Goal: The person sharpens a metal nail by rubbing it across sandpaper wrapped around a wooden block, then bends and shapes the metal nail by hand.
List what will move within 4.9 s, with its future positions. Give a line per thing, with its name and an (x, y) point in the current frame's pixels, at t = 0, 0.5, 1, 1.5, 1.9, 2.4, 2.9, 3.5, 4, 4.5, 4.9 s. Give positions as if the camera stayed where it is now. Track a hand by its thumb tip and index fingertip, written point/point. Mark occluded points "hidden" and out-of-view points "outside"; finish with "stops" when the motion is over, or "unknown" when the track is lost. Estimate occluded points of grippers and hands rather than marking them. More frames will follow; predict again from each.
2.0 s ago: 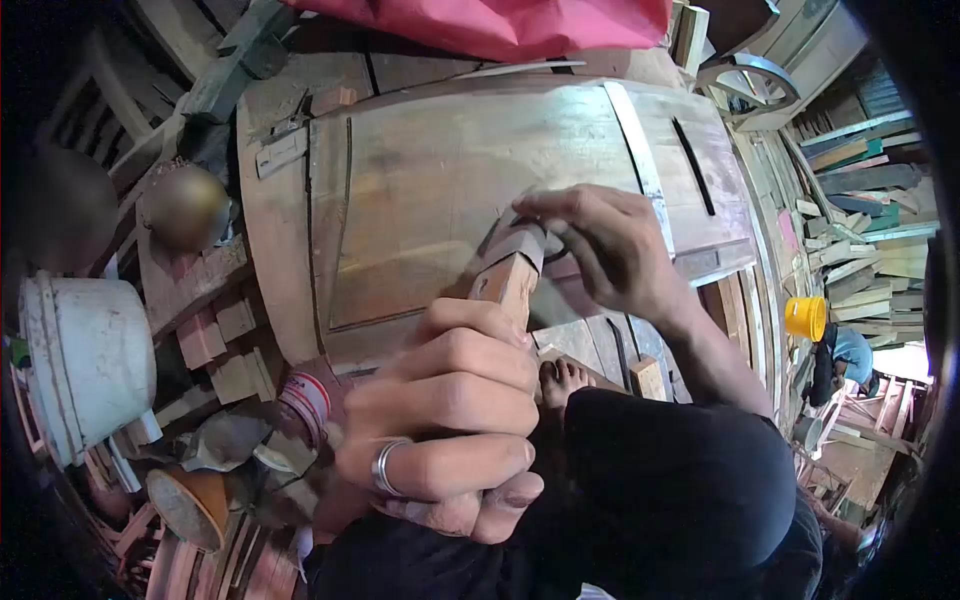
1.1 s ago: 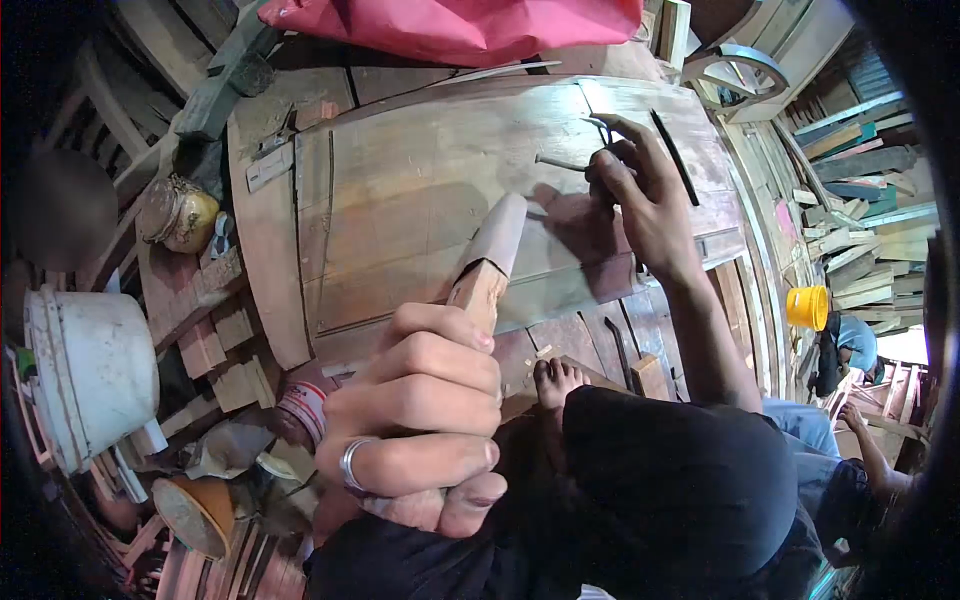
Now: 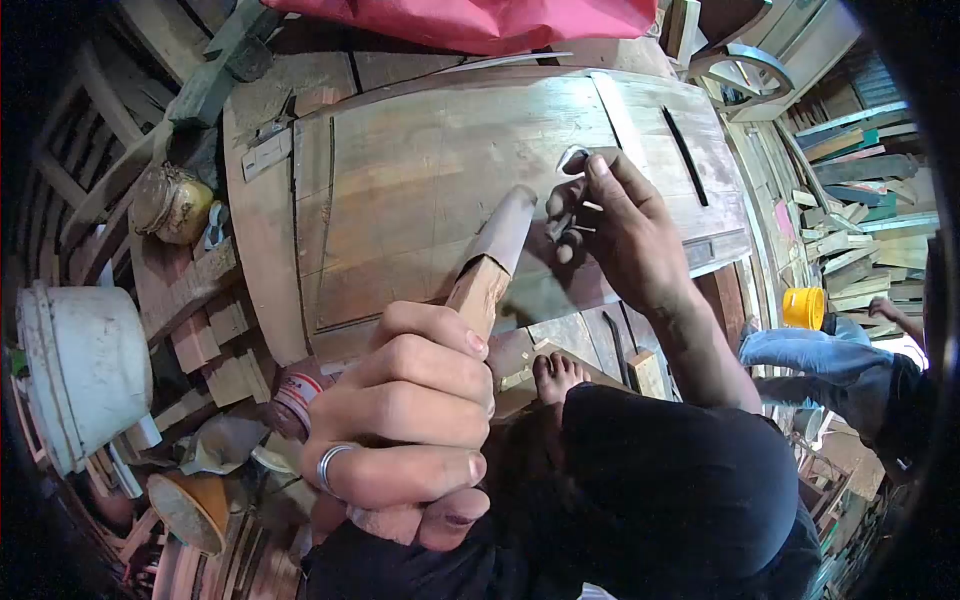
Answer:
sandpaper-wrapped wooden block: (480, 283) (476, 282) (474, 282) (473, 286) (469, 283) (502, 315) (519, 322) (517, 322) (510, 319) (504, 318) (500, 320)
bent hook-shaped metal nail: (576, 187) (562, 161) (539, 169) (543, 204) (569, 186) (541, 177) (536, 197) (526, 241) (527, 243) (545, 316) (552, 260)
left hand: (491, 527)/(472, 473) (506, 519)/(467, 467) (493, 520)/(459, 464) (496, 505)/(462, 467) (475, 523)/(459, 474) (558, 551)/(542, 490) (543, 562)/(562, 477) (552, 551)/(550, 478) (547, 553)/(542, 476) (528, 563)/(530, 476) (514, 556)/(519, 478)
right hand: (596, 160)/(565, 172) (555, 211)/(545, 164) (564, 198)/(550, 184) (544, 240)/(525, 161) (552, 238)/(558, 147) (569, 188)/(549, 180) (536, 207)/(551, 217) (520, 234)/(547, 228) (534, 251)/(527, 230) (556, 327)/(527, 288) (561, 281)/(534, 245)

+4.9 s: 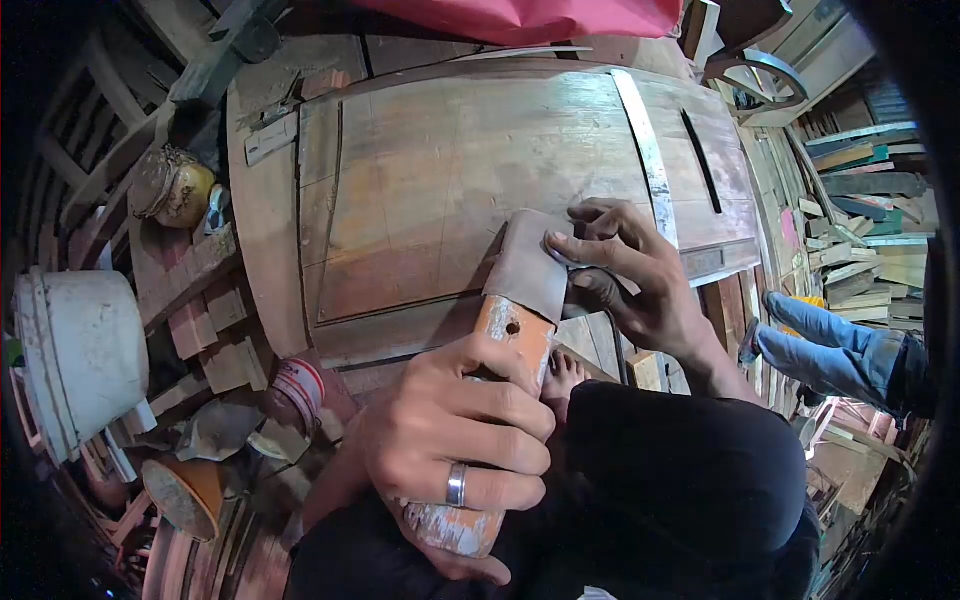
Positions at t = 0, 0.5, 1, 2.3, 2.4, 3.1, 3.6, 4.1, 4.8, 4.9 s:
sandpaper-wrapped wooden block: (514, 325) (512, 325) (492, 331) (326, 320) (321, 324) (274, 348) (273, 342) stops
bent hook-shaped metal nail: (567, 262) (573, 264) (544, 261) (401, 196) (381, 171) (355, 239) (347, 223) (368, 213) (353, 251) (363, 240)
left hand: (519, 566)/(528, 489) (510, 564)/(518, 489) (530, 545)/(517, 489) (470, 509)/(428, 435) (457, 512)/(412, 451) (358, 580)/(343, 481) (353, 577)/(343, 480) (343, 581)/(335, 485) (348, 580)/(341, 483) (335, 585)/(332, 486)
right hand: (574, 284)/(549, 245) (593, 299)/(556, 277) (581, 302)/(532, 284) (443, 239)/(391, 235) (417, 217)/(365, 206) (403, 280)/(323, 270) (370, 232)/(325, 221) (403, 233)/(347, 220) (378, 280)/(318, 274) (390, 277)/(326, 258)

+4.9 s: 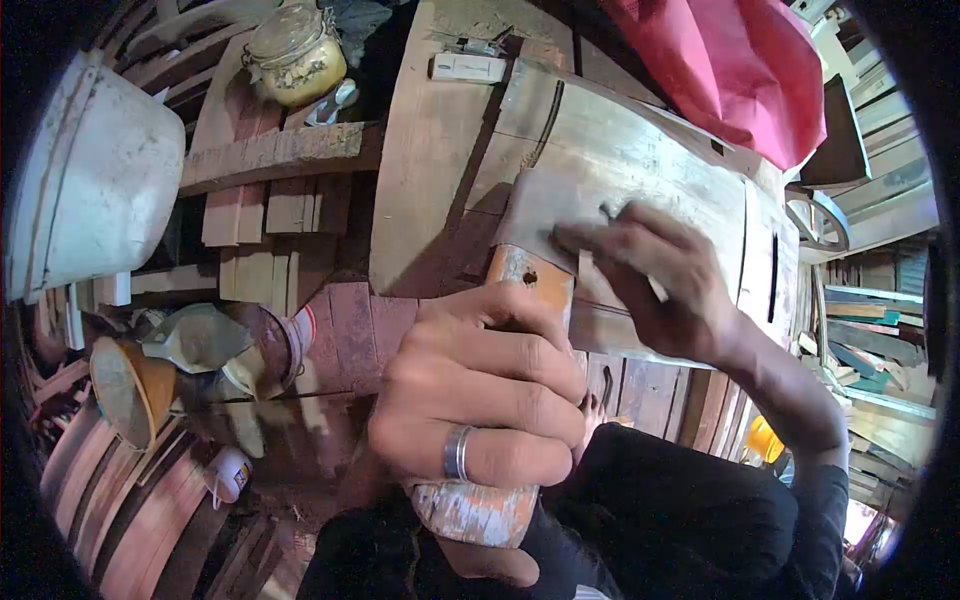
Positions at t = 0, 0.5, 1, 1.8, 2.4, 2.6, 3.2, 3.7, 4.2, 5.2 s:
sandpaper-wrapped wooden block: (531, 276) (530, 276) (534, 278) (549, 260) (565, 271) (561, 283) (559, 282) (560, 281) (564, 283) hidden
bent hook-shaped metal nail: (603, 225) (599, 233) (592, 211) (622, 218) (611, 202) (612, 223) (611, 226) (615, 218) (609, 206) (614, 240)
left hand: (533, 586)/(562, 464) (538, 582)/(569, 457) (540, 574)/(572, 462) (561, 560)/(587, 438) (571, 572)/(576, 444) (567, 576)/(567, 456) (570, 569)/(571, 455) (563, 570)/(590, 455) (571, 565)/(570, 458) unknown
right hand: (599, 268)/(564, 220) (601, 268)/(561, 236) (598, 245)/(575, 202) (638, 249)/(620, 224) (618, 231)/(584, 203) (626, 258)/(589, 235) (635, 281)/(592, 244) (630, 250)/(590, 215) (628, 230)/(597, 194) (630, 261)/(594, 230)

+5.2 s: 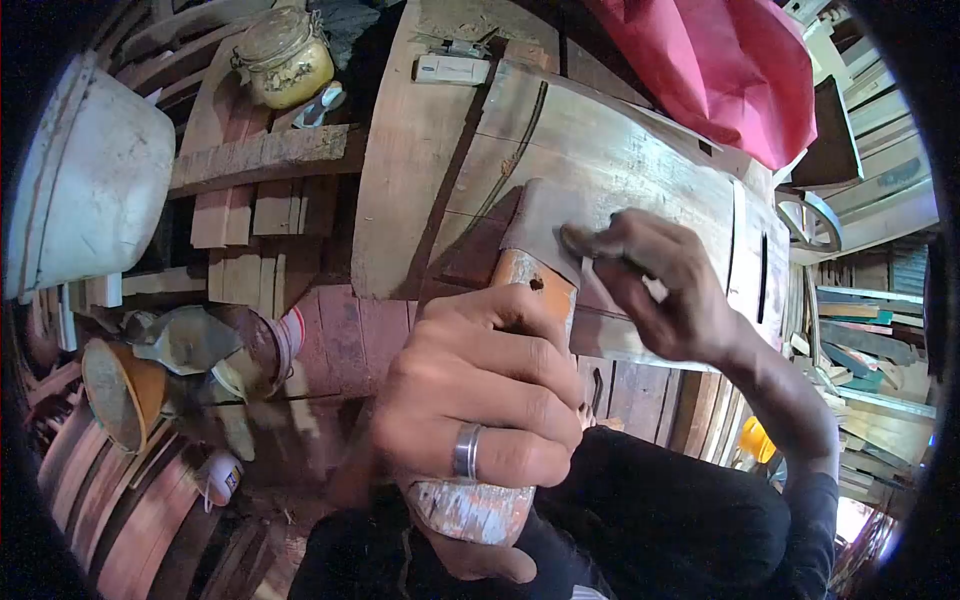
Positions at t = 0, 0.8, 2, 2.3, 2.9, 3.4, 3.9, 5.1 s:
sandpaper-wrapped wooden block: hidden (538, 276) (502, 255) (494, 261) (585, 218) (585, 219) hidden (584, 218)
bent hook-shaped metal nail: (594, 240) (587, 198) (590, 222) (597, 226) (636, 157) (655, 196) (644, 185) (639, 196)
right hand: (611, 260)/(574, 230) (611, 230)/(582, 192) (603, 245)/(578, 217) (599, 256)/(573, 222) (648, 182)/(633, 153) (656, 228)/(634, 188) (652, 218)/(631, 170) (643, 223)/(637, 199)

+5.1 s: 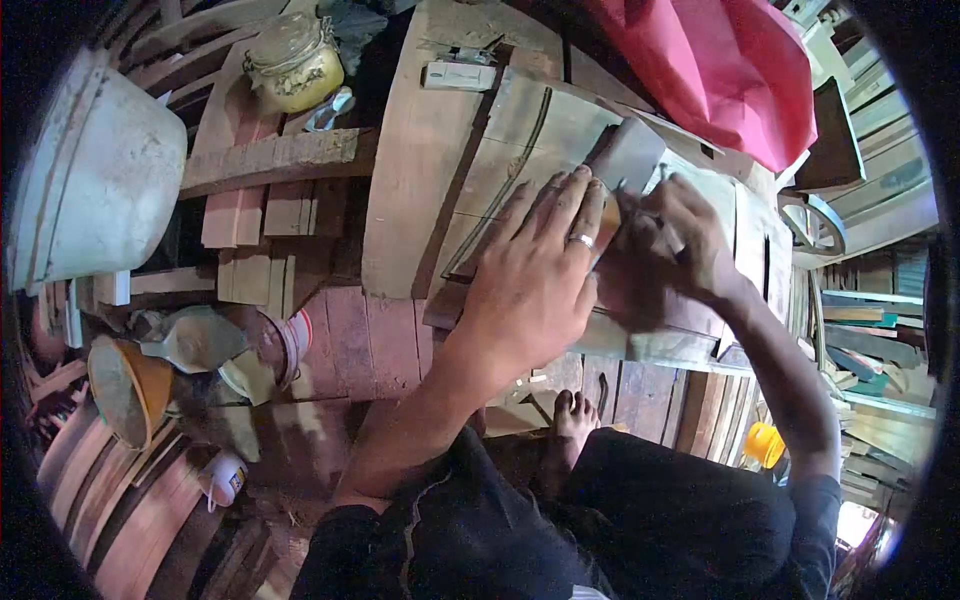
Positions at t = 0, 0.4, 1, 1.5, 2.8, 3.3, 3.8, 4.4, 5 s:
bent hook-shaped metal nail: (642, 198) (639, 203) (668, 202) (668, 167) (653, 205) (686, 170) (681, 166) (665, 158) (680, 162)
right hand: (646, 224)/(640, 201) (655, 217)/(644, 193) (670, 218)/(662, 193) (665, 192)/(655, 165) (660, 225)/(649, 195) (691, 174)/(686, 152) (685, 181)/(679, 145) (682, 167)/(675, 133) (694, 171)/(693, 162)

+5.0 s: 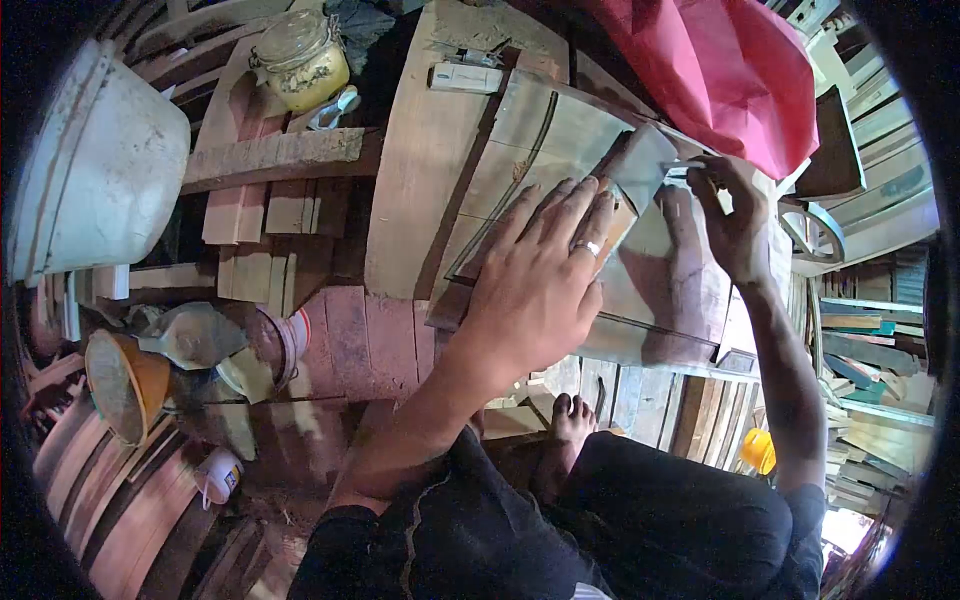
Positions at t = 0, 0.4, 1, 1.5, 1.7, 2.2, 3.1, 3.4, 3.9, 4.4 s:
bent hook-shaped metal nail: (682, 168) (667, 181) (665, 159) (663, 169) (664, 163) (666, 139) (655, 131) (657, 129) (653, 180) (672, 136)
right hand: (697, 178)/(695, 168) (679, 168)/(667, 153) (670, 154)/(662, 137) (673, 174)/(661, 159) (678, 177)/(666, 161) (673, 149)/(675, 142) (654, 155)/(666, 160) (660, 147)/(670, 149) (657, 187)/(664, 182) (667, 165)/(660, 155)

